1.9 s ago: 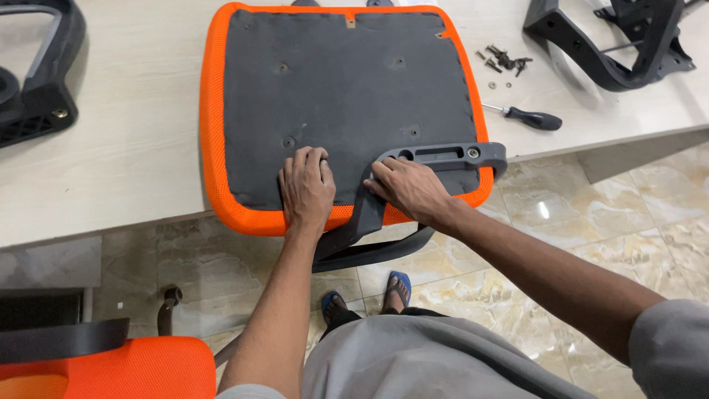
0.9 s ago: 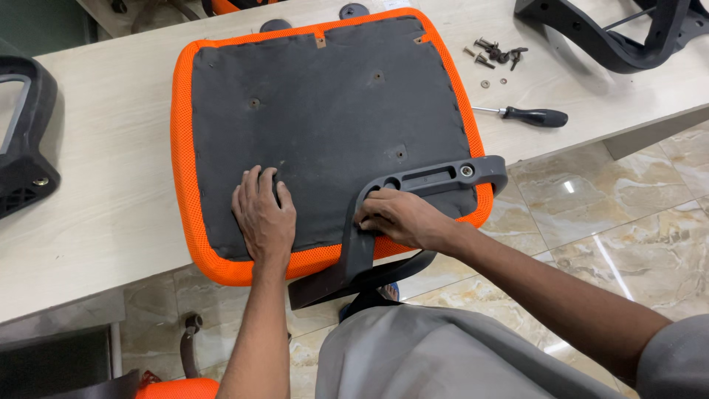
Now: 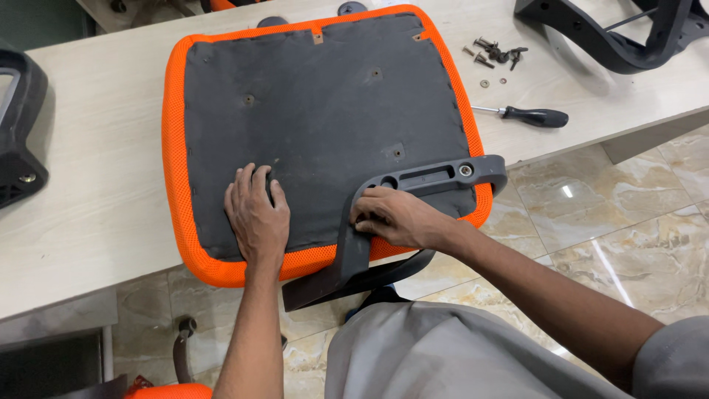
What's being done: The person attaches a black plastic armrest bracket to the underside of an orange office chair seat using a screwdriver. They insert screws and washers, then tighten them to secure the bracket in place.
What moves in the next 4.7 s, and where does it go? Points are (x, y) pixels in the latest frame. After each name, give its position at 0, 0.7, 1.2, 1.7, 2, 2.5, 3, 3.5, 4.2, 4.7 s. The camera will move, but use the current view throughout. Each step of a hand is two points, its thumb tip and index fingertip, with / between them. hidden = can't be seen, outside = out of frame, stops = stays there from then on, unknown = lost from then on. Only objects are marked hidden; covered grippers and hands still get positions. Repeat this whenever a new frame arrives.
right hand: (356, 232)/(358, 223) (351, 234)/(370, 219) (354, 230)/(369, 218) (351, 234)/(364, 222) (349, 233)/(359, 224) (346, 233)/(368, 221) (346, 245)/(348, 217) (351, 236)/(351, 228) (347, 238)/(366, 228) (346, 238)/(352, 228)

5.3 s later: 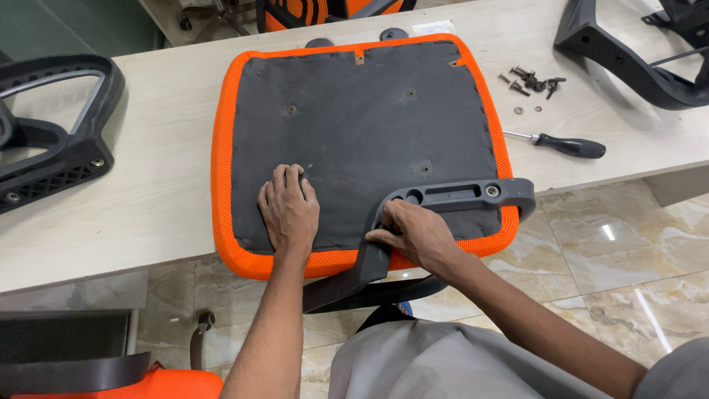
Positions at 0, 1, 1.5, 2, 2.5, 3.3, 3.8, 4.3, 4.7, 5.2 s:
right hand: (371, 237)/(395, 227) (375, 236)/(384, 227) (382, 235)/(398, 227) (376, 234)/(390, 226) (380, 245)/(385, 224) (379, 232)/(379, 223) (377, 231)/(386, 226) (380, 234)/(395, 227) (379, 234)/(391, 226) (381, 237)/(381, 226)

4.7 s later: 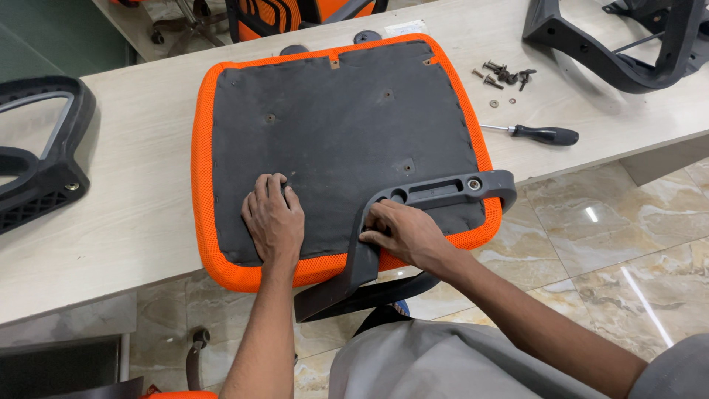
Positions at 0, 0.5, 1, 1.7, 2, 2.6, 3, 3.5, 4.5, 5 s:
black-handled screwdriver: (528, 132) (528, 132) (528, 132) (528, 132) (528, 132) (528, 132) (528, 132) (528, 132) (526, 136) (397, 195)
left hand: (287, 189)/(281, 180) (287, 189)/(282, 181) (287, 190)/(281, 181) (285, 190)/(279, 182) (284, 192)/(278, 182) (285, 191)/(277, 180) (283, 189)/(276, 178) (286, 189)/(279, 179) (286, 190)/(279, 180) (342, 199)/(335, 179)
right hand: (364, 238)/(376, 229) (366, 241)/(365, 230) (366, 240)/(373, 228) (362, 238)/(366, 228) (363, 241)/(360, 228) (362, 245)/(362, 226) (361, 244)/(355, 227) (363, 241)/(363, 230) (520, 152)/(528, 143) (412, 186)/(414, 167)

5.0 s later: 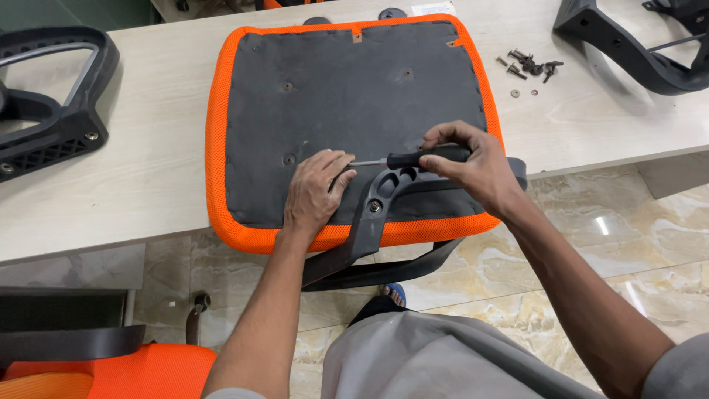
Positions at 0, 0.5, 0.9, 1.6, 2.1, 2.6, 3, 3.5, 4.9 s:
black-handled screwdriver: (408, 160) (425, 139) (407, 145) (394, 154) (395, 155) (379, 151) (385, 151) (372, 154) (379, 164)
left hand: (353, 172)/(348, 153) (329, 166)/(333, 160) (327, 167)/(333, 159) (326, 167)/(331, 160) (325, 167)/(331, 159) (393, 197)/(384, 178) (391, 197)/(386, 185) (382, 195)/(378, 190) (385, 200)/(377, 196)
right hand: (424, 164)/(427, 145) (436, 98)/(440, 91) (407, 115)/(413, 103) (393, 126)/(404, 111) (390, 126)/(402, 114) (377, 138)/(394, 72) (362, 149)/(377, 83) (365, 148)/(348, 105) (355, 171)/(361, 133)

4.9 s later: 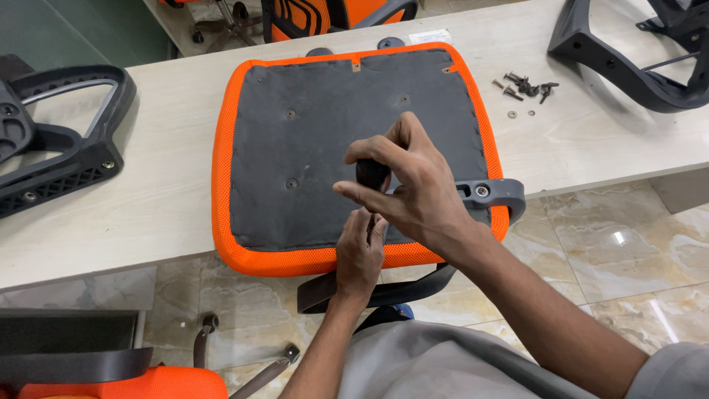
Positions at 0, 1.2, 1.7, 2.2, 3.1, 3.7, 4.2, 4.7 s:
right hand: (353, 196)/(358, 160) (354, 189)/(370, 147) (349, 185)/(355, 140) (350, 198)/(347, 157) (350, 197)/(357, 164) (353, 187)/(333, 160) (339, 188)/(332, 154) (352, 179)/(349, 138)

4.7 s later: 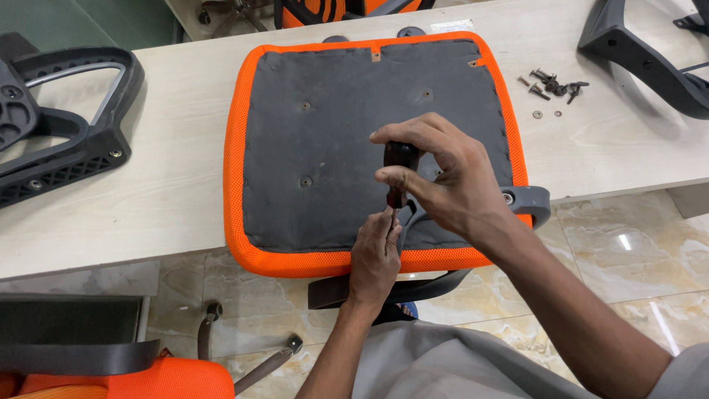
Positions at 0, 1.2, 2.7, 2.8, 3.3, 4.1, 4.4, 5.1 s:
black-handled screwdriver: (398, 186) (389, 188) (389, 186) (388, 182) (386, 189) (394, 186) (391, 192) (389, 200)
right hand: (375, 181)/(374, 137) (369, 182)/(367, 135) (375, 175)/(370, 137) (393, 169)/(375, 133) (387, 175)/(367, 141) (381, 174)/(382, 142) (392, 186)/(378, 155) (389, 204)/(381, 160)

